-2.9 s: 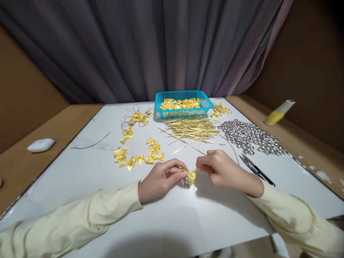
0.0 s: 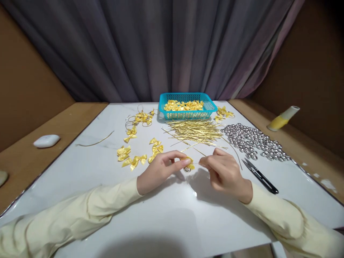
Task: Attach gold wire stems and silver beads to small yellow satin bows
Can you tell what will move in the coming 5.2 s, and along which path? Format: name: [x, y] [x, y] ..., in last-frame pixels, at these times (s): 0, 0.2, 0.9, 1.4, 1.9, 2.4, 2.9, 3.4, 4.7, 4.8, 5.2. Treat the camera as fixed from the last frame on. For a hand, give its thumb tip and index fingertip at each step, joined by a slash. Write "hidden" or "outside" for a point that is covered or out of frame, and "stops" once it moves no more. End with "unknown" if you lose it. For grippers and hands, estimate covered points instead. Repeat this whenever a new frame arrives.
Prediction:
left hand: [190, 161]/[191, 164] [188, 158]/[190, 166] [187, 157]/[189, 167] [188, 162]/[192, 173] [190, 168]/[192, 180] [188, 162]/[188, 171] [186, 161]/[187, 171] [185, 159]/[188, 167] [190, 164]/[191, 162] [191, 165]/[194, 163] [188, 161]/[189, 163]
right hand: [213, 168]/[203, 172] [213, 167]/[201, 169] [206, 170]/[196, 168] [208, 170]/[197, 168] [204, 172]/[195, 176] [205, 171]/[199, 177] [205, 171]/[199, 176] [204, 171]/[199, 175] [210, 168]/[205, 175] [212, 169]/[206, 176] [212, 169]/[208, 178]

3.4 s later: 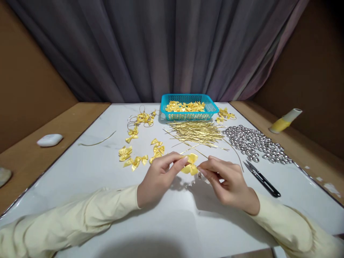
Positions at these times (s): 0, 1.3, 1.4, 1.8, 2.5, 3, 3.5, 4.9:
yellow satin bow with gold wire and silver bead: [191, 164] [193, 161] [193, 162] [188, 165] [198, 156] [205, 159] [212, 164] [213, 163]
left hand: [187, 161]/[189, 168] [191, 165]/[193, 163] [193, 166]/[195, 164] [190, 162]/[190, 164] [194, 152]/[196, 153] [193, 141]/[196, 140] [210, 154]/[211, 159] [207, 157]/[206, 160]
right hand: [206, 173]/[201, 177] [211, 170]/[207, 176] [214, 171]/[208, 178] [214, 171]/[209, 179] [248, 123]/[245, 135] unknown

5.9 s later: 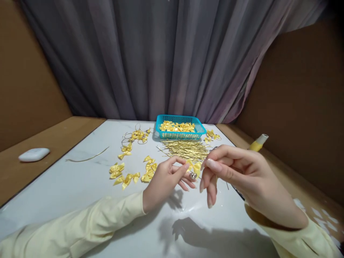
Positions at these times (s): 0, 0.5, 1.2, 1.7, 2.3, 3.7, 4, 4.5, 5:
yellow satin bow with gold wire and silver bead: [193, 171] [198, 177] [204, 189] [204, 189] [210, 196] [206, 193] stops
left hand: [193, 164]/[189, 167] [196, 170]/[195, 174] [202, 182]/[201, 181] [202, 183]/[205, 175] [207, 194]/[203, 194] [206, 182]/[207, 193] [208, 190]/[208, 194] [208, 186]/[212, 194] [211, 196]/[210, 196]
right hand: [211, 166]/[208, 173] [214, 145]/[212, 151] [216, 138]/[212, 141] [222, 137]/[218, 140] [226, 138]/[221, 142] [232, 143]/[230, 147] stops

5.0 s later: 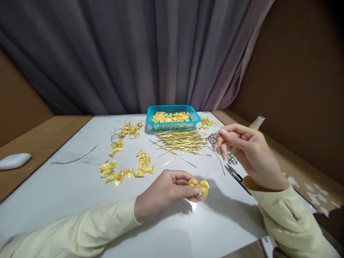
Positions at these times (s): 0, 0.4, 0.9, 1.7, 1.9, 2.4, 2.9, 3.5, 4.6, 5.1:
yellow satin bow with gold wire and silver bead: [199, 188] [200, 189] [200, 192] [199, 194] [198, 194] [197, 195] [196, 192] [195, 190] [191, 181] [193, 180]
left hand: [204, 190]/[203, 189] [201, 188]/[202, 194] [200, 187]/[201, 200] [200, 188]/[201, 200] [199, 189]/[202, 201] [198, 188]/[200, 202] [196, 187]/[197, 199] [195, 185]/[196, 197] [191, 175]/[191, 190] [190, 174]/[193, 188]
right hand: [223, 134]/[221, 137] [218, 155]/[219, 161] [220, 183]/[222, 192] [217, 193]/[222, 200] [214, 192]/[218, 200] [212, 192]/[211, 198] [213, 181]/[210, 186] [212, 180]/[213, 188] [211, 175]/[202, 181] [204, 173]/[203, 182]

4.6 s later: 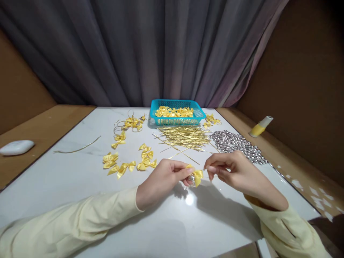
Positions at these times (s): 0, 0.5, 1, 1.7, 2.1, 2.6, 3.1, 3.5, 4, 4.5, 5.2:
yellow satin bow with gold wire and silver bead: [195, 176] [197, 175] [200, 183] [202, 185] [203, 185] [202, 185] [200, 184] [198, 175] [198, 175] [195, 164] [196, 161]
left hand: [195, 169]/[195, 185] [195, 168]/[197, 183] [199, 176]/[200, 191] [200, 176]/[200, 193] [202, 176]/[202, 191] [201, 177]/[201, 190] [198, 175]/[198, 188] [195, 168]/[197, 180] [194, 169]/[197, 181] [192, 161]/[195, 169] [191, 160]/[198, 161]
right hand: [215, 171]/[206, 177] [209, 168]/[207, 177] [223, 175]/[209, 182] [221, 177]/[209, 187] [216, 174]/[209, 186] [218, 173]/[207, 183] [215, 175]/[208, 182] [207, 162]/[211, 158] [204, 163]/[205, 160] [208, 155]/[206, 153] [189, 170]/[191, 169]

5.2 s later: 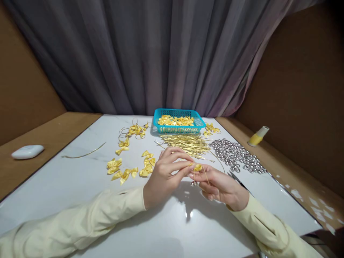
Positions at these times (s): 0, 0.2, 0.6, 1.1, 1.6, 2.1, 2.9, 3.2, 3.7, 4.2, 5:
yellow satin bow with gold wire and silver bead: [197, 168] [198, 168] [198, 165] [199, 167] [198, 163] [198, 160] [199, 160] [198, 155] [195, 157] [186, 150] [188, 151]
left hand: [192, 167]/[198, 168] [193, 166]/[198, 170] [194, 165]/[199, 166] [196, 165]/[198, 171] [195, 161]/[199, 165] [194, 159]/[198, 166] [197, 160]/[200, 164] [196, 152]/[197, 159] [195, 152]/[193, 161] [195, 141]/[187, 153] [196, 142]/[185, 157]
right hand: [190, 177]/[192, 175] [189, 176]/[192, 177] [188, 173]/[190, 175] [188, 172]/[190, 176] [186, 177]/[188, 179] [188, 168]/[188, 175] [191, 172]/[192, 176] [193, 167]/[195, 173] [190, 164]/[191, 175] [192, 168]/[197, 182] [200, 166]/[202, 177]

